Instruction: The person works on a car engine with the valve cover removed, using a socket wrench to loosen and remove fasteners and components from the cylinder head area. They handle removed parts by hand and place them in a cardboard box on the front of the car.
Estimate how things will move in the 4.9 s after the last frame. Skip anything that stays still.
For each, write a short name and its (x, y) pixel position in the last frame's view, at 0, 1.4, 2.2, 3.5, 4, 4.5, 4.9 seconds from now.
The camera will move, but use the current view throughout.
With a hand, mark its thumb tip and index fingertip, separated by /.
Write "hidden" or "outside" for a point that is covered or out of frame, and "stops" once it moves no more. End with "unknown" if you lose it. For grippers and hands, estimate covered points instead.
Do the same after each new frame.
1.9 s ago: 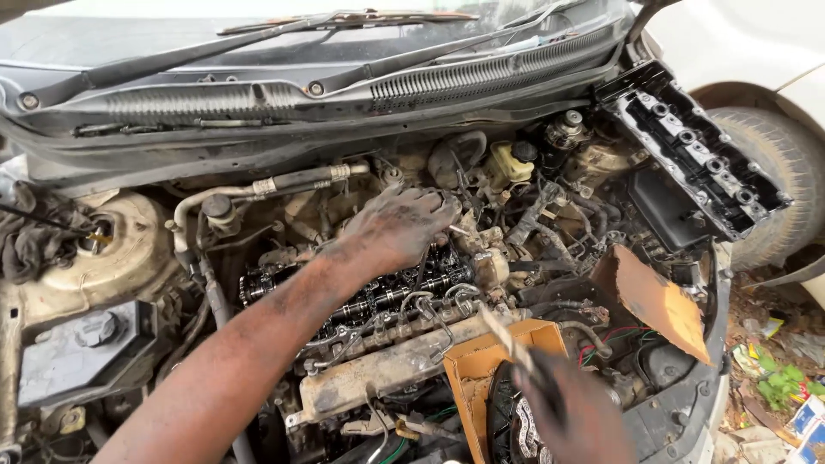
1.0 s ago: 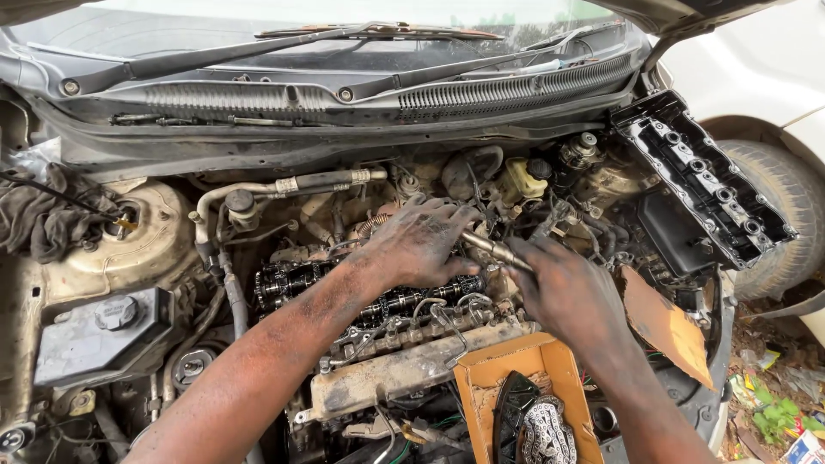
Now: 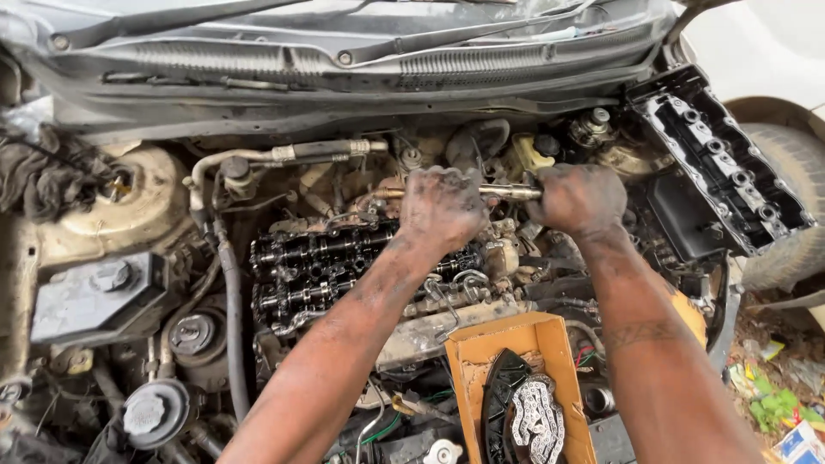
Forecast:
T-handle socket wrench: (438, 193) (449, 199) (444, 199) (489, 179) (419, 215) (472, 173) (495, 181)
metal extension bar with black grip: (526, 193) (511, 222) (484, 239) (546, 207) (501, 228) (634, 328) (642, 375)
left hand: (486, 208)/(470, 175) (449, 199)/(468, 182) (447, 188)/(476, 187) (492, 166)/(487, 172) (440, 212)/(427, 203) (457, 181)/(451, 183) (481, 190)/(498, 163)
right hand: (529, 195)/(554, 191) (527, 249)/(537, 229) (489, 270)/(498, 270) (547, 221)/(585, 234) (508, 232)/(530, 224) (629, 311)/(641, 321) (639, 352)/(651, 375)

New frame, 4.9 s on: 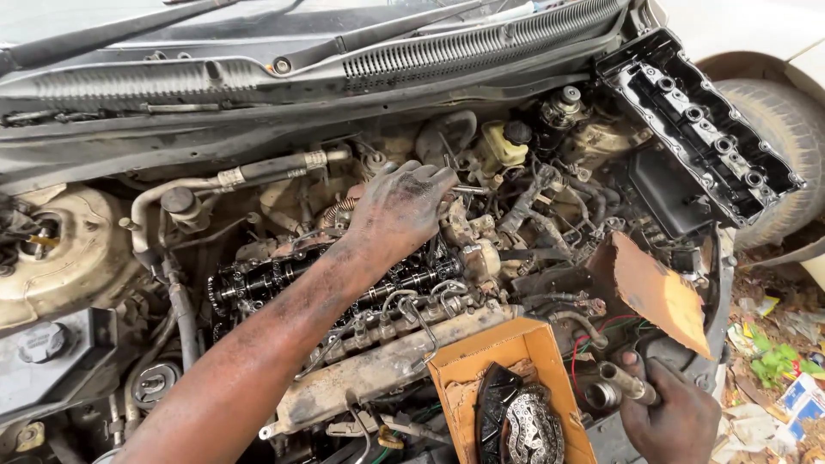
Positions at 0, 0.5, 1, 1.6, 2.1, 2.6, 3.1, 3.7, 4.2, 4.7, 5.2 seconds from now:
T-handle socket wrench: (449, 196) (461, 200) (473, 202) (451, 198) (473, 199) (502, 176) (500, 181) (500, 216) (451, 224) (404, 218) (439, 231)
metal extension bar with black grip: (632, 385) (634, 394) (543, 275) (516, 244) (520, 223) (569, 194) (566, 196) (563, 201) (539, 180) (645, 422) outside
left hand: (435, 207)/(450, 175) (441, 203)/(465, 176) (455, 197)/(499, 193) (454, 191)/(479, 182) (477, 210)/(495, 179) (526, 196)/(492, 193) (521, 195)/(494, 179) (517, 208)/(486, 195) (423, 237)/(424, 228) (390, 220)/(391, 212) (417, 230)/(438, 213)
right hand: (626, 360)/(641, 384) (627, 368)/(640, 382) (551, 305)/(578, 318) (520, 270)/(542, 271) (520, 238)/(542, 228) (569, 213)/(605, 210) (568, 202)/(593, 188) (582, 192)/(597, 188) (544, 204)/(559, 199) (637, 388)/(651, 416) (647, 457)/(659, 459)

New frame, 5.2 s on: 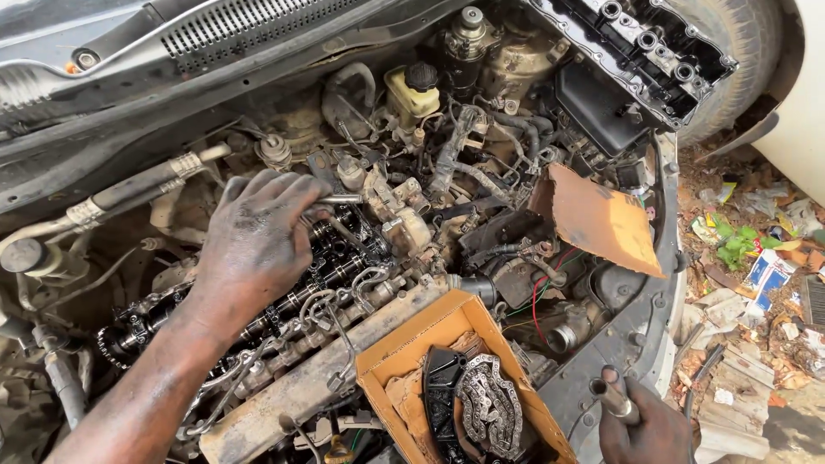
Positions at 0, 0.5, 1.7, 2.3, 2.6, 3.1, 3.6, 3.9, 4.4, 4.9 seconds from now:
T-handle socket wrench: (325, 210) (327, 193) (316, 199) (352, 203) (351, 198) (360, 182) (358, 178) (351, 174) (354, 149) (339, 146)
metal extension bar with black grip: (617, 402) (609, 396) (610, 397) (579, 389) (517, 311) (446, 210) (448, 205) (434, 190) (441, 150) (432, 128)
left hand: (297, 216)/(319, 188) (296, 199)/(322, 163) (282, 197)/(322, 171) (330, 202)/(363, 171) (340, 200)/(358, 172) (335, 193)/(368, 163) (335, 190)/(361, 157) (359, 193)/(359, 157) (381, 166)/(353, 152) (348, 163)/(340, 151)
right hand: (603, 385)/(615, 383) (598, 376)/(607, 381) (599, 374)/(612, 385) (574, 394)/(586, 392) (533, 337)/(546, 327) (464, 244)/(484, 207) (472, 238)/(491, 209) (449, 218)/(469, 180) (464, 157)/(492, 156) (450, 127)/(480, 116)

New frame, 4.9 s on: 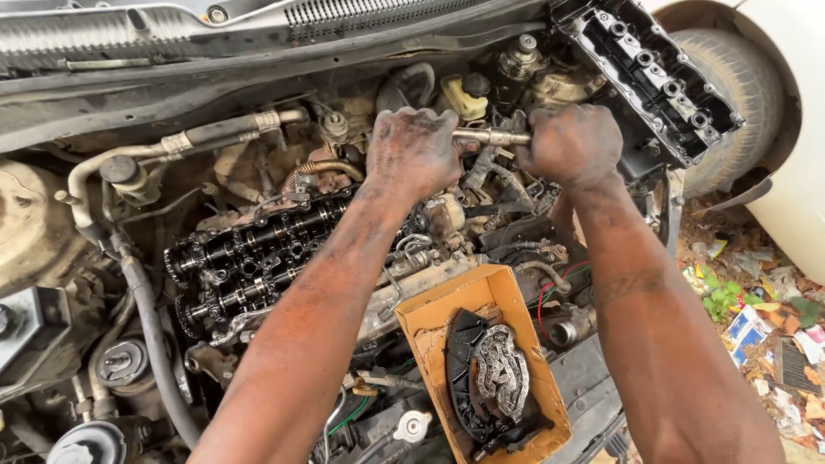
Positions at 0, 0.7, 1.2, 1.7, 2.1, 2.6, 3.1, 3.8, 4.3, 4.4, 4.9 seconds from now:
T-handle socket wrench: (438, 135) (435, 138) (428, 140) (420, 144) (188, 277) (129, 314) (162, 272) (123, 276) (155, 256) (155, 271) (92, 313)
metal extension bar with black grip: (505, 138) (498, 136) (466, 114) (530, 144) (318, 280) (228, 330) (195, 302) (248, 233) (282, 183) (252, 179) (262, 156)
left hand: (444, 150)/(437, 140) (448, 168)/(438, 131) (418, 154)/(420, 115) (404, 162)/(414, 117) (190, 270)/(208, 222) (144, 304)/(161, 275) (160, 253)/(186, 231) (162, 287)/(142, 251) (180, 256)/(159, 251) (178, 285)/(171, 287) (101, 304)/(80, 290)
right hand: (522, 139)/(548, 134) (515, 132)/(535, 126) (509, 89)/(521, 88) (540, 151)/(560, 139) (341, 320)/(379, 308) (243, 365)/(285, 346) (217, 348)/(256, 340) (271, 258)/(269, 219) (301, 180)/(315, 174) (250, 169)/(273, 167) (291, 169)/(285, 133)

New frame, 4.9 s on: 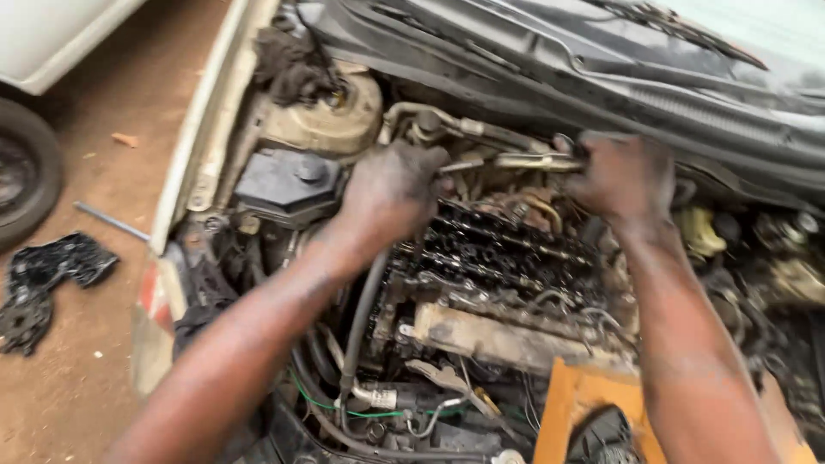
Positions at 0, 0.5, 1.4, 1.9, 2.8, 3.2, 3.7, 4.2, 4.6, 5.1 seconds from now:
T-handle socket wrench: (436, 184) (453, 168) (450, 174) (448, 170) (489, 170) (485, 164) (474, 163) (475, 144) (464, 154) (463, 138)
metal extension bar with black grip: (552, 162) (593, 344) (567, 368) (559, 372) (548, 240) (558, 210) (538, 194) (542, 154) (497, 132) (615, 139)
left hand: (447, 183)/(440, 167) (457, 171)/(473, 149) (462, 170)/(476, 152) (463, 162)/(481, 143) (490, 175)/(496, 155) (484, 172)/(491, 148) (476, 169)/(480, 151) (490, 150)/(469, 151) (458, 145)/(455, 145) (459, 128)/(464, 148)
right hand: (567, 184)/(580, 158) (586, 352)/(597, 344) (553, 374)/(562, 387) (545, 375)/(558, 396) (561, 271)/(571, 258) (572, 246)/(586, 230) (564, 226)/(568, 200) (536, 160)/(567, 169) (486, 87)/(512, 108) (604, 160)/(626, 153)

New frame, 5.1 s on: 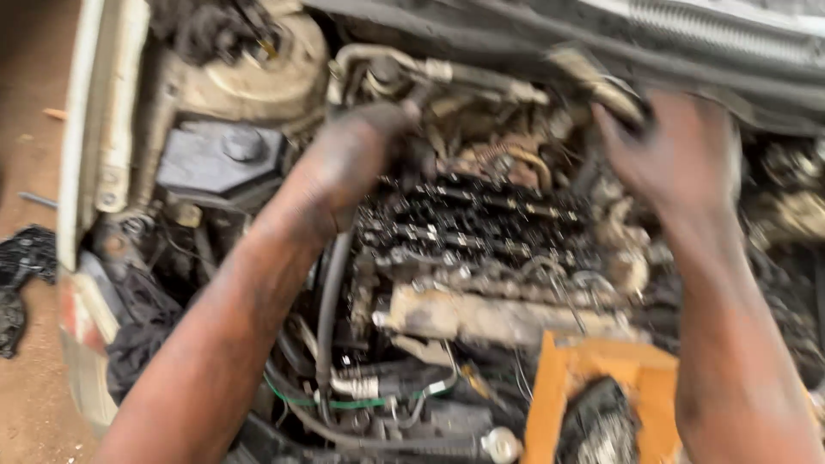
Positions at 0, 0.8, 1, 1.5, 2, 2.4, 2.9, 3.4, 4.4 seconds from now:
T-handle socket wrench: (418, 116) (372, 129) (363, 132) (402, 148) (410, 148) (395, 141) (442, 163) (456, 172) (420, 151)
metal extension bar with black grip: (611, 95) outside outside outside hidden hidden hidden hidden hidden
left hand: (410, 103)/(422, 128) (350, 131)/(354, 124) (379, 159)/(377, 147) (405, 185)/(400, 160) (382, 184)/(398, 163) (386, 175)/(394, 135) (393, 177)/(397, 169) (400, 185)/(394, 164) (366, 188)/(391, 166)
right hand: (598, 125)/(625, 112) outside outside outside/(440, 451) (385, 169)/(413, 153) (395, 154)/(406, 143) (433, 215)/(442, 220) (439, 219)/(438, 219) (435, 165)/(433, 169)

